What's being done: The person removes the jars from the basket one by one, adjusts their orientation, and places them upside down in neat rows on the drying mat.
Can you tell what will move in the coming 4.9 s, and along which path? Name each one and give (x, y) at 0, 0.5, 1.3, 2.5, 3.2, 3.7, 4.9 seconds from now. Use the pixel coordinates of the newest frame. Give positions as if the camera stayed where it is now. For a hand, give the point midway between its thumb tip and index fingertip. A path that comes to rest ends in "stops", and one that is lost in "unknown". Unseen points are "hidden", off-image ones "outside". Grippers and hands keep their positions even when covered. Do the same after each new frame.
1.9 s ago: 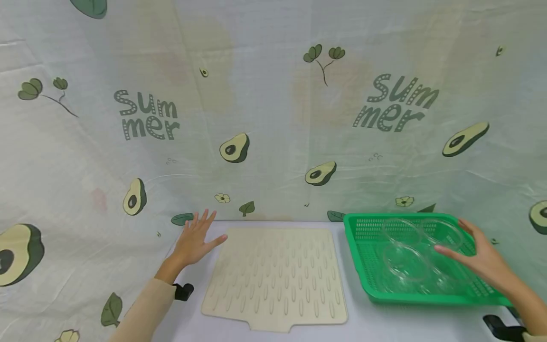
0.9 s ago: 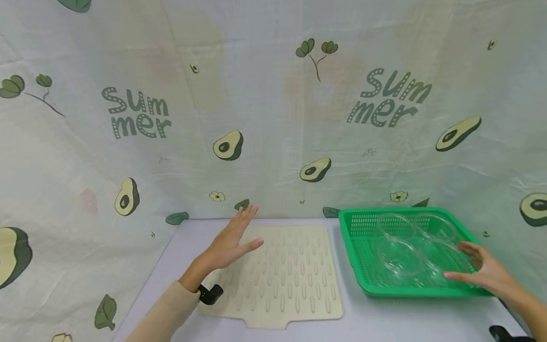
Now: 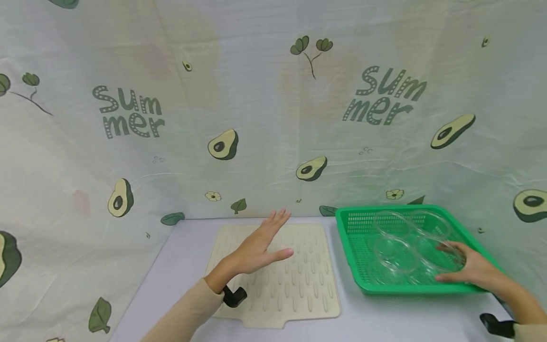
clear plastic jar: (434, 261) (441, 259) (452, 243) (384, 251) (342, 248) (323, 244) (312, 243)
left hand: (291, 234) (310, 229) unknown
right hand: (448, 259) (451, 257) (464, 238) (393, 254) (345, 252) (324, 248) (312, 245)

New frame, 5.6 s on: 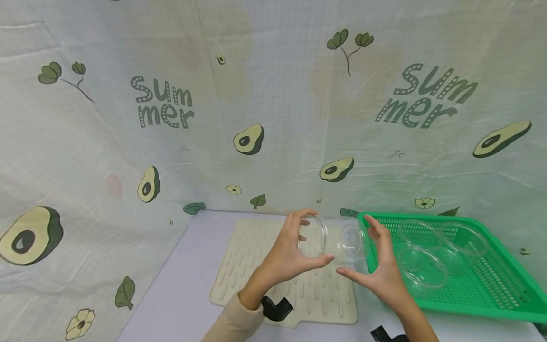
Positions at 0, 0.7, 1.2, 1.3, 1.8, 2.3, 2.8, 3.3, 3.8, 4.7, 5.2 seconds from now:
clear plastic jar: (333, 237) (335, 235) (335, 233) (335, 233) (334, 233) (331, 232) (327, 229) (315, 224) (308, 224) (280, 227) (273, 225)
left hand: (328, 236) (320, 230) (318, 227) (318, 227) (316, 227) (312, 227) (289, 229) (267, 238) (249, 249) (241, 279) (239, 288)
right hand: (358, 246) (358, 237) (357, 233) (356, 233) (352, 231) (349, 228) (345, 223) (333, 221) (323, 221) (299, 221) (286, 218)

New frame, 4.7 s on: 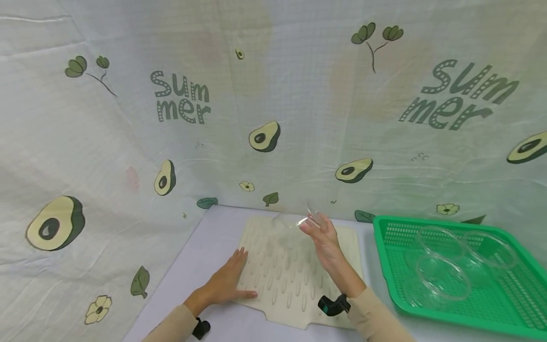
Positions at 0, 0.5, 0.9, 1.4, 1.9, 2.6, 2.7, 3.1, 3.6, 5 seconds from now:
clear plastic jar: (293, 227) (287, 224) (285, 221) (275, 220) (270, 220) (266, 222) stops
right hand: (313, 222) (300, 218) (294, 214) (280, 212) (274, 213) (269, 217) (268, 217) (268, 216) (278, 206) (322, 183)

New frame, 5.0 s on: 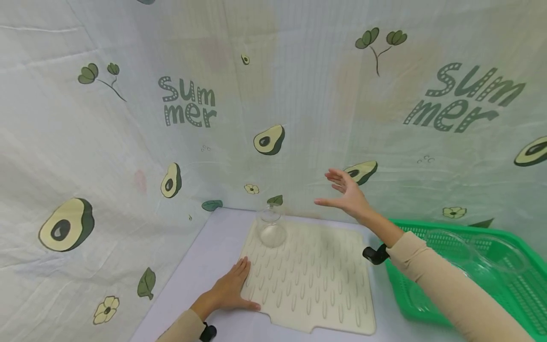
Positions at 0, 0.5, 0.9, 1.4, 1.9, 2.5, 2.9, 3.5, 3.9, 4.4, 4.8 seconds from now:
right hand: (327, 185) (353, 189) (383, 191) (431, 198) (481, 205) (533, 224) (540, 232) (530, 244) (523, 251) (516, 258) (508, 257)

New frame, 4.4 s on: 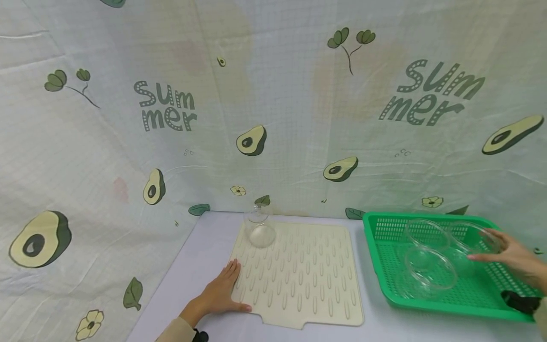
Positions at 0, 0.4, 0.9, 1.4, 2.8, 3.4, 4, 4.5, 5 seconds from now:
clear plastic jar: (467, 249) (466, 248) (467, 246) (476, 241) hidden (466, 212) (438, 214) (400, 222) (373, 225)
right hand: (488, 242) (481, 242) (481, 240) (490, 230) unknown

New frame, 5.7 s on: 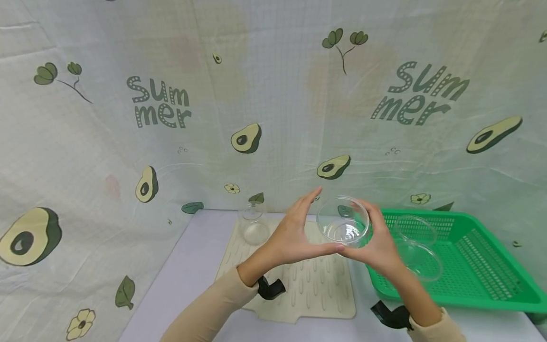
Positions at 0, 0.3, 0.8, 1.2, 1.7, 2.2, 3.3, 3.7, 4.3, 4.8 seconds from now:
clear plastic jar: (343, 222) (338, 227) (336, 230) (336, 234) (334, 234) (325, 227) (332, 225) stops
left hand: (335, 218) (342, 220) (345, 226) (344, 231) (337, 230) (326, 222) (319, 216) (321, 217) (319, 220) (317, 222)
right hand: (347, 226) (342, 230) (335, 234) (333, 236) (328, 235) (341, 233) (349, 231) (351, 228) stops

